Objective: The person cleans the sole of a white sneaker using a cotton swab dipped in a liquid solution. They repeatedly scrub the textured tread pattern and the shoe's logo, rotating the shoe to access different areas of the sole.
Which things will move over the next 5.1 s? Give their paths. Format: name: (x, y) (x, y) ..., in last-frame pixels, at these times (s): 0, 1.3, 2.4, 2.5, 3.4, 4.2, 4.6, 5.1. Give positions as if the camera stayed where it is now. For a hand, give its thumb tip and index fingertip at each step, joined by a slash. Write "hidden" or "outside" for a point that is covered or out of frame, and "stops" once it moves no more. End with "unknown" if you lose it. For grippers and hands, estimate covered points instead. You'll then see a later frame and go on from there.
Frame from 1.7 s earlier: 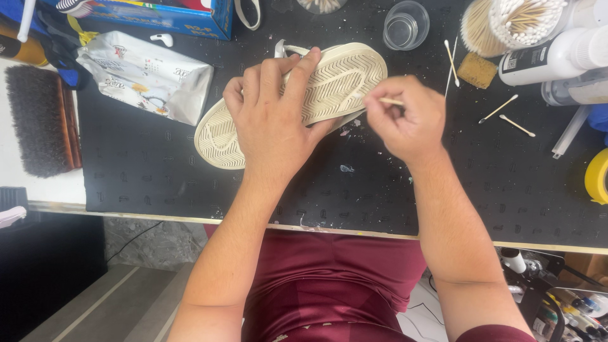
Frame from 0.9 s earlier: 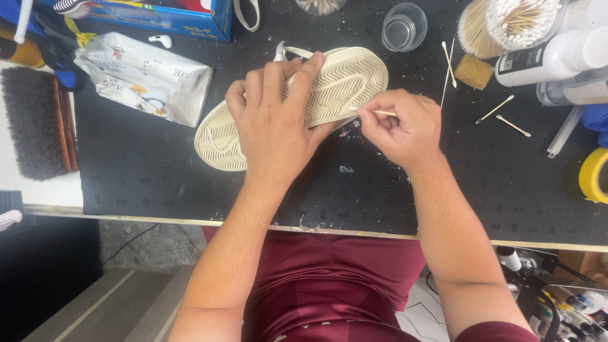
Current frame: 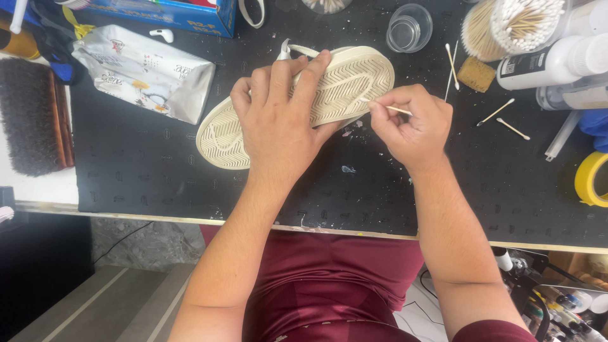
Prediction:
white sneaker with cream sole: (295, 107) (295, 105) (295, 83) stops
wooden cotton swab: (388, 107) (449, 77) (456, 49) (451, 48) (403, 107) (390, 92) (389, 98) (390, 99)
left hand: (344, 119)/(324, 52) (344, 124)/(329, 50) (347, 117)/(347, 13) (347, 115)/(346, 13) (344, 117)/(344, 19) (346, 117)/(348, 23) stops
right hand: (371, 103)/(382, 106) (443, 74)/(446, 73) (448, 45)/(450, 34) (446, 43)/(451, 38) (402, 107)/(413, 103) (383, 97)/(385, 89) (374, 96)/(384, 92) (375, 101)/(384, 97)

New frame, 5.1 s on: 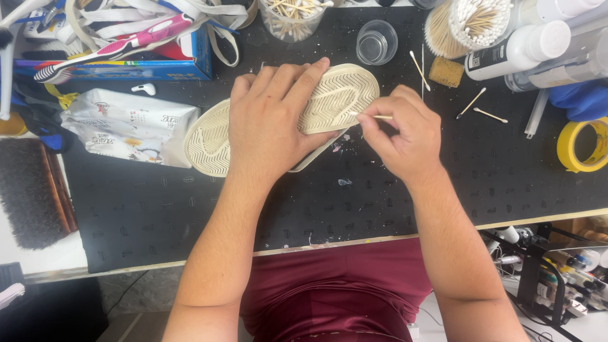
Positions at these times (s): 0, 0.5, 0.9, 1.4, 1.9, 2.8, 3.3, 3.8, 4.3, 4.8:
wooden cotton swab: (373, 116) (372, 117) (364, 128) (363, 128) (368, 132) (418, 64) (379, 113) (376, 111) (377, 119) (372, 114)
right hand: (359, 119)/(367, 115) (358, 120)/(367, 117) (355, 125)/(362, 120) (353, 123)/(361, 121) (364, 124)/(370, 126) (404, 66)/(406, 68) (367, 114)/(372, 109) stops

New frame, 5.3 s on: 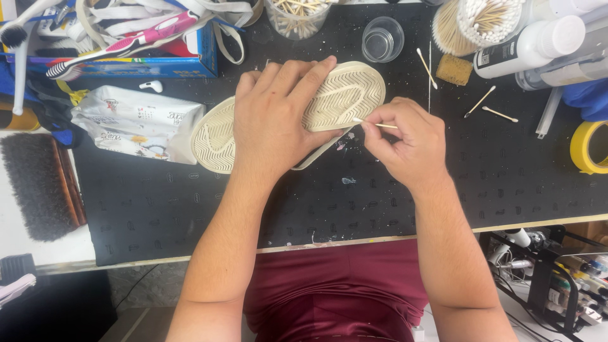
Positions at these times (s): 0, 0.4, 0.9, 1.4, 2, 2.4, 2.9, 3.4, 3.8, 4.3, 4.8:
wooden cotton swab: (377, 124) (374, 124) (380, 125) (402, 106) (395, 51) (404, 111) (380, 122) (383, 127) (385, 126) (382, 127) (387, 121)
right hand: (366, 121)/(374, 117) (363, 123)/(370, 118) (364, 122)/(372, 122) (392, 101)/(399, 102) (385, 50)/(394, 50) (393, 107)/(400, 106) (368, 118)/(374, 116) (371, 120)/(378, 121) (372, 119)/(379, 119) (368, 121)/(375, 123) (374, 117)/(382, 119)

